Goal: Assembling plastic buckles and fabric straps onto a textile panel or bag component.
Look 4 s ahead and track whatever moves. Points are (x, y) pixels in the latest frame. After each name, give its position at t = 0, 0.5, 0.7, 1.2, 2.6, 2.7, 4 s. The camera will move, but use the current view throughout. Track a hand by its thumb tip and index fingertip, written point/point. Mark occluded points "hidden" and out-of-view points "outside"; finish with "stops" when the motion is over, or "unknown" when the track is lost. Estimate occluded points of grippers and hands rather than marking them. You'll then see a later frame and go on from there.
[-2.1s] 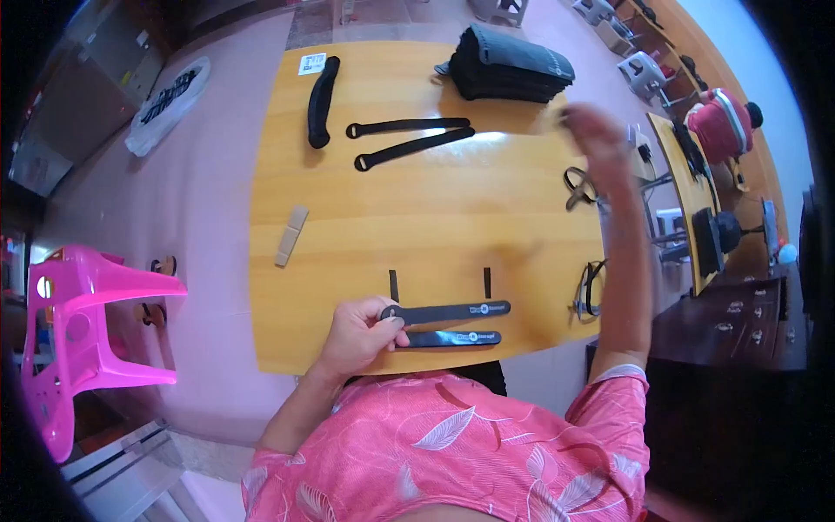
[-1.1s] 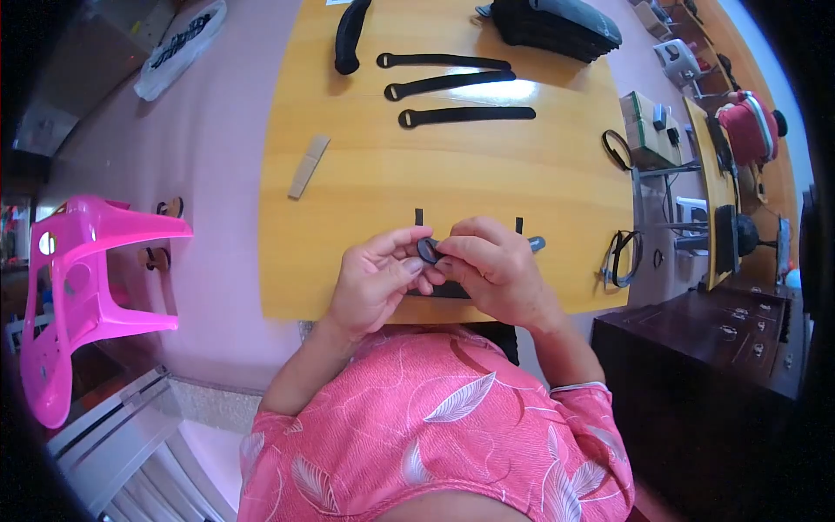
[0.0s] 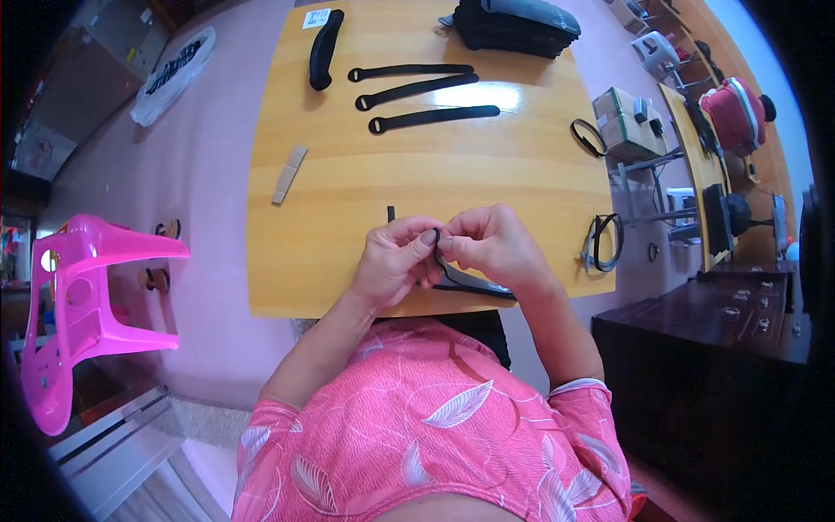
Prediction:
glossy black strap with logo: (457, 277) (456, 273) (445, 274) (429, 266) (426, 282) (423, 283) (426, 277)
left hand: (428, 236)/(440, 227) (427, 239)/(436, 231) (430, 258)/(434, 262) (414, 264)/(420, 265) (419, 287)/(421, 293) (420, 289)/(421, 295) (419, 279)/(428, 285)
right hand: (445, 242)/(444, 251) (449, 241)/(445, 249) (443, 253)/(441, 259) (442, 273)/(438, 272) (443, 292)/(440, 290) (441, 295)/(437, 292) (458, 278)/(472, 290)

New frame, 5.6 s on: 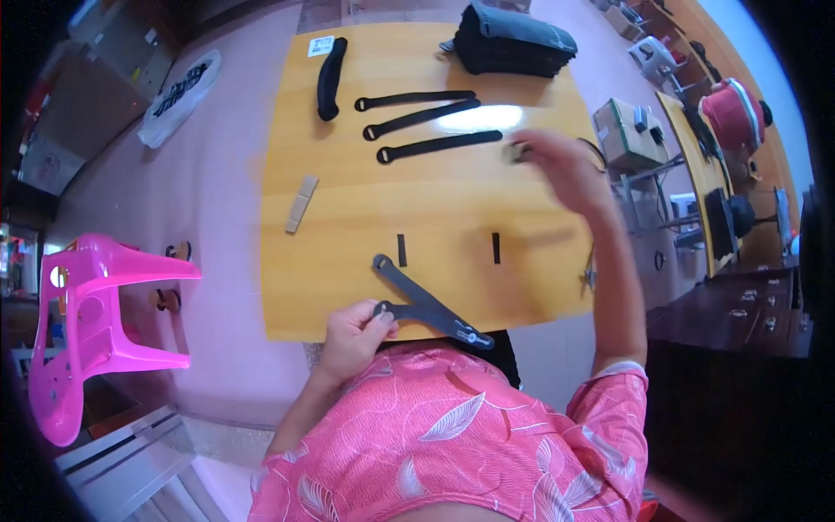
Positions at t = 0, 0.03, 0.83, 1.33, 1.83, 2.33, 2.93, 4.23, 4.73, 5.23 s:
black hook-and-loop strap: (519, 153) (485, 161) (445, 164) stops
glossy black strap with logo: (431, 317) (432, 317) (431, 321) (421, 278) (660, 205) (530, 130) (526, 123) stops
glossy dark strap with logo: (420, 295) (420, 295) (420, 295) (416, 294) (442, 283) (433, 280) (410, 264) (415, 343) stops
left hand: (387, 315)/(392, 326) (388, 314)/(393, 325) (392, 311)/(397, 321) (413, 306)/(413, 278) (406, 307)/(412, 282) (392, 316)/(384, 283) (382, 298)/(372, 272) (428, 352)/(424, 317) (429, 355)/(429, 322) (416, 345)/(424, 336)
right hand: (535, 158)/(518, 144) (508, 164)/(493, 150) (441, 221)/(448, 206) (429, 300)/(434, 296) (690, 194)/(686, 191) (523, 104)/(529, 102) (456, 198)/(453, 184) (426, 333)/(427, 333) (437, 334)/(437, 339) (432, 346)/(434, 349)

